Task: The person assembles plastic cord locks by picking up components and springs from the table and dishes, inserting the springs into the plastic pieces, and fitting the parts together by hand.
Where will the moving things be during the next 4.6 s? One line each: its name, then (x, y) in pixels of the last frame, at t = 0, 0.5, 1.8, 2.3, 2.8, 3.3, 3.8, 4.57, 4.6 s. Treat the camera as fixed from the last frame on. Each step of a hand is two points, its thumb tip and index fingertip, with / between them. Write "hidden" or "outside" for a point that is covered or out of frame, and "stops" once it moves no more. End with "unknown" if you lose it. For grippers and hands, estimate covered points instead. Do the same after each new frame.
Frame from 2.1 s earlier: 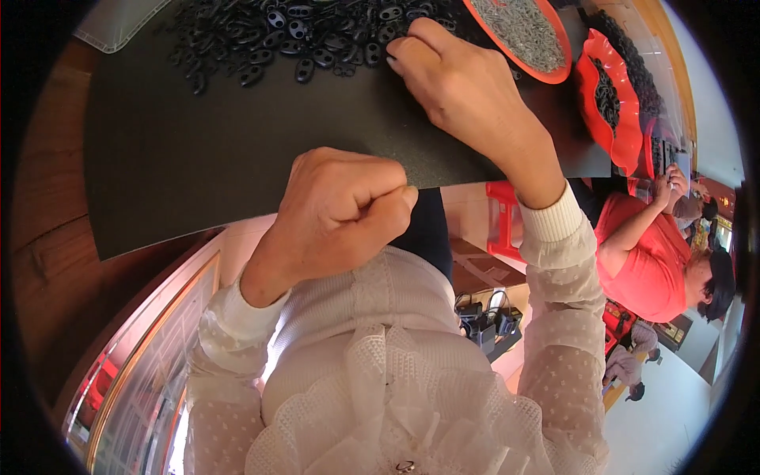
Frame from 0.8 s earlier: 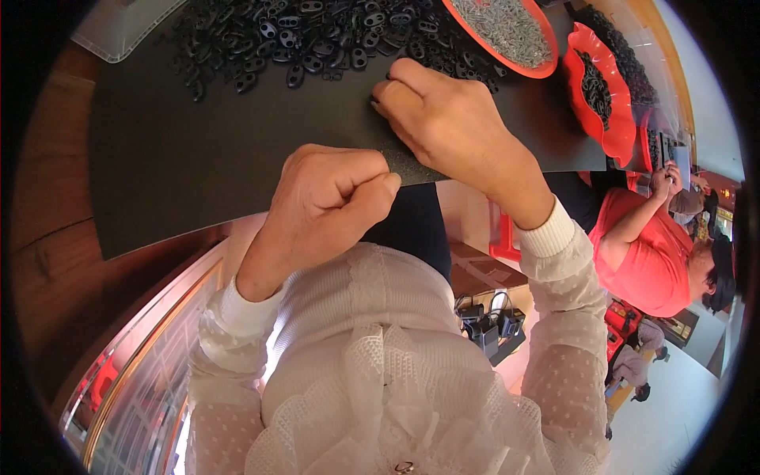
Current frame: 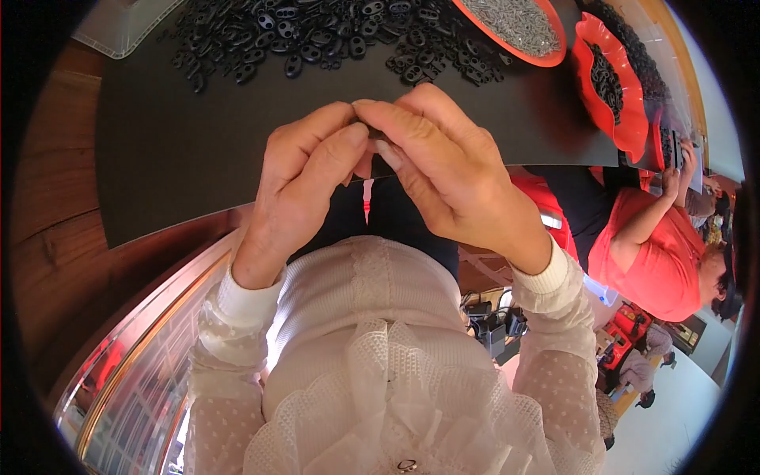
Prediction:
black oval cord lock housing: (374, 132) (371, 136) (406, 135) (372, 66) stops
black cord lock plunger: hidden hidden hidden hidden (417, 80) (404, 113) hidden hidden hidden
left hand: (357, 124)/(376, 140) (349, 122)/(367, 160) (377, 150)/(366, 166) (376, 151)/(364, 168) (379, 152)/(367, 168) (394, 136)/(398, 106) (398, 135)/(385, 140) (396, 134)/(395, 130) (400, 133)/(398, 129)
right hand: (394, 150)/(370, 108) (381, 149)/(382, 129) (413, 140)/(429, 148) (427, 72)/(439, 65) (433, 94)/(437, 83) (418, 103)/(412, 125) (408, 108)/(413, 128) (415, 120)/(433, 112) (415, 120)/(433, 112)

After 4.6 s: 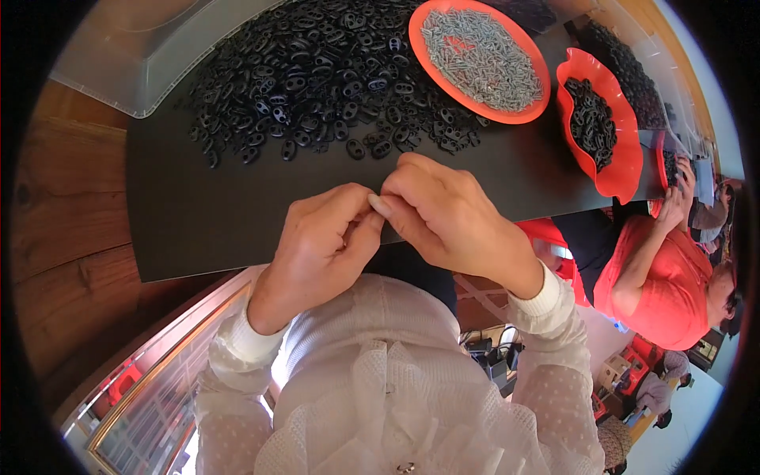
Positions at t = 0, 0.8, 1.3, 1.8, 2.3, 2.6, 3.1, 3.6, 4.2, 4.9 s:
black cord lock plunger: hidden (393, 195) (386, 191) (388, 192) (384, 192) (386, 192) (383, 191) (386, 195) (389, 209) (390, 213)
small metal spring: hidden hidden (462, 80) (398, 184) (389, 189) (389, 187) (382, 186) (390, 193) (391, 206) (379, 208)
left hand: (374, 214)/(372, 210) (383, 193)/(389, 203) (374, 189)/(386, 200) (378, 192)/(386, 202) (375, 193)/(383, 205) (376, 193)/(384, 205) (374, 190)/(385, 201) (376, 194)/(384, 206) (381, 208)/(387, 217) (385, 217)/(385, 219)
right hand: (386, 204)/(399, 198) (474, 54)/(478, 50) (471, 81)/(471, 90) (405, 181)/(410, 182) (397, 185)/(403, 187) (396, 184)/(402, 187) (387, 185)/(400, 191) (401, 191)/(410, 185) (392, 211)/(405, 201) (395, 206)/(400, 203)

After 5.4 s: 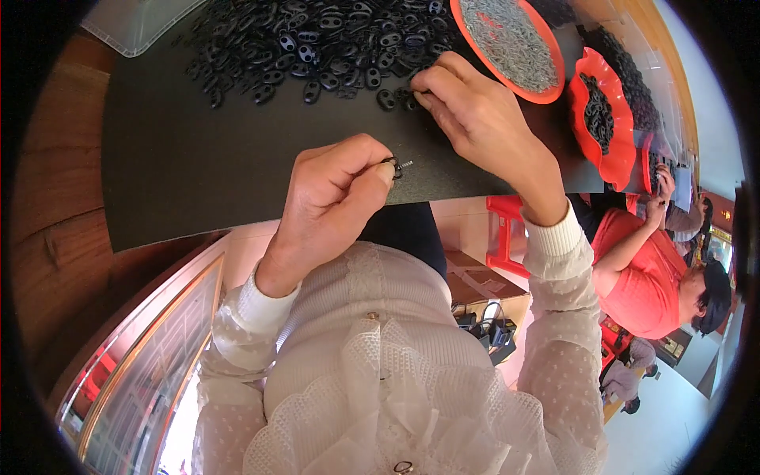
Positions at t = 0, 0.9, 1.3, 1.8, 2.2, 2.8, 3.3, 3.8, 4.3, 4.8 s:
black cord lock plunger: (393, 169) (390, 173) (389, 170) (387, 170) (393, 172) (380, 158) (385, 159) (389, 160) stops
small metal spring: (406, 164) (403, 168) (402, 166) (399, 164) (406, 169) (392, 153) (399, 155) (402, 158) hidden hidden
black oval cord lock housing: (411, 103) (418, 109) (425, 113) (421, 117) (376, 134) (410, 151) (418, 150) (412, 153) (407, 155) (404, 156)
left hand: (384, 170)/(381, 175) (380, 173)/(378, 179) (380, 172)/(377, 177) (379, 169)/(378, 177) (386, 171)/(394, 174) (372, 157)/(384, 163) (377, 159)/(380, 173) (382, 166)/(388, 174) (388, 164)/(391, 176) (389, 168)/(395, 168)
right hand: (428, 99)/(427, 86) (439, 116)/(439, 103) (438, 121)/(441, 106) (423, 124)/(429, 106) (385, 120)/(377, 121) (407, 148)/(412, 160) (421, 137)/(420, 155) (413, 143)/(416, 158) stops

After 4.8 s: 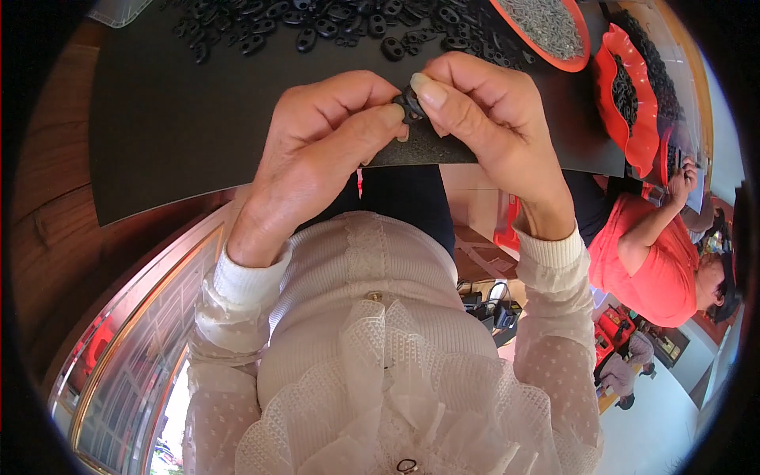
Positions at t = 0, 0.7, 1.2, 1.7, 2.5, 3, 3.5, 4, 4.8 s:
black oval cord lock housing: (413, 103) (403, 100) (405, 119) (414, 137) (412, 144) (413, 147) (413, 149) (412, 151) (412, 157)
left hand: (395, 117)/(403, 120) (390, 110)/(399, 123) (385, 96)/(384, 136) (391, 119)/(378, 150) (390, 123)/(381, 153) (392, 126)/(372, 154) (394, 127)/(378, 149) (394, 131)/(370, 158) (392, 138)/(369, 160)
right hand: (420, 92)/(431, 111) (401, 108)/(420, 101) (393, 149)/(415, 104) (403, 158)/(437, 129) (403, 172)/(428, 126) (405, 175)/(422, 127) (395, 169)/(434, 142) (397, 181)/(425, 141) (405, 175)/(432, 155)

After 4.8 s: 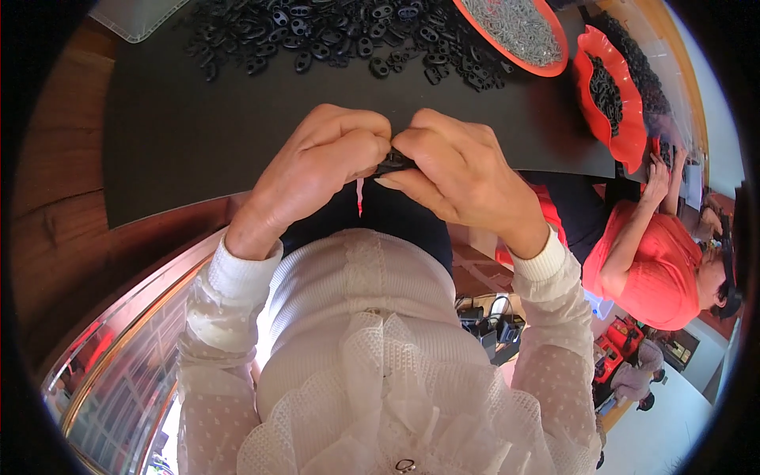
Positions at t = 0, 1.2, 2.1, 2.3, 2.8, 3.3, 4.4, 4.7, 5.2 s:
black oval cord lock housing: (395, 162) (633, 114) hidden hidden hidden hidden hidden hidden hidden
left hand: (376, 144)/(356, 166) (377, 144)/(350, 173) (385, 136)/(355, 169) (390, 138)/(361, 168) (244, 109)/(250, 114) (162, 36)/(166, 8) (294, 70)/(300, 18) (347, 13)/outside (209, 101)/(186, 63)
right hand: (391, 180)/(414, 159) (637, 106)/(630, 112) (516, 454)/(564, 439) outside/(556, 459) outside outside/(514, 469) (463, 187)/(465, 161) (476, 191)/(478, 167) (471, 186)/(470, 158)

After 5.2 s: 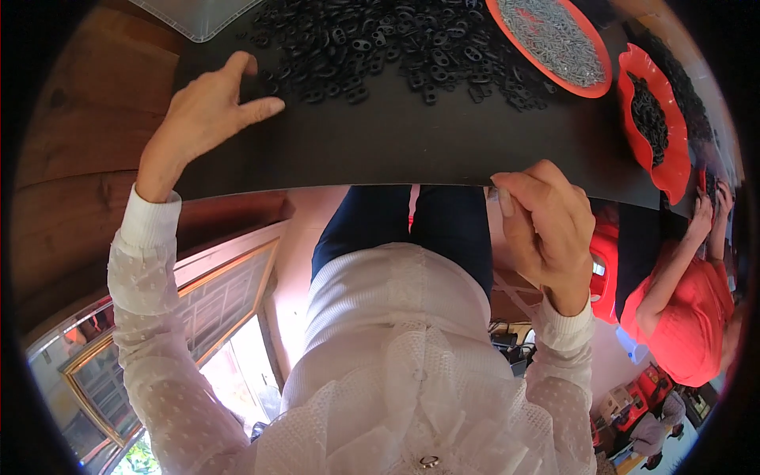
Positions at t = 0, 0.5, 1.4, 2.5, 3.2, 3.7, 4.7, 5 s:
left hand: (270, 104)/(249, 67) (365, 50)/(331, 11) (349, 67)/(322, 74) (243, 35)/(235, 35) (292, 43)/(292, 44) (310, 92)/(286, 70) (404, 163)/(390, 168) (400, 162)/(394, 166)
right hand: (508, 205)/(505, 176) (505, 205)/(502, 181) (431, 68)/(444, 60) (402, 116)/(410, 100) (424, 144)/(438, 133) (369, 75)/(398, 42) (461, 68)/(457, 54) (474, 94)/(477, 83)

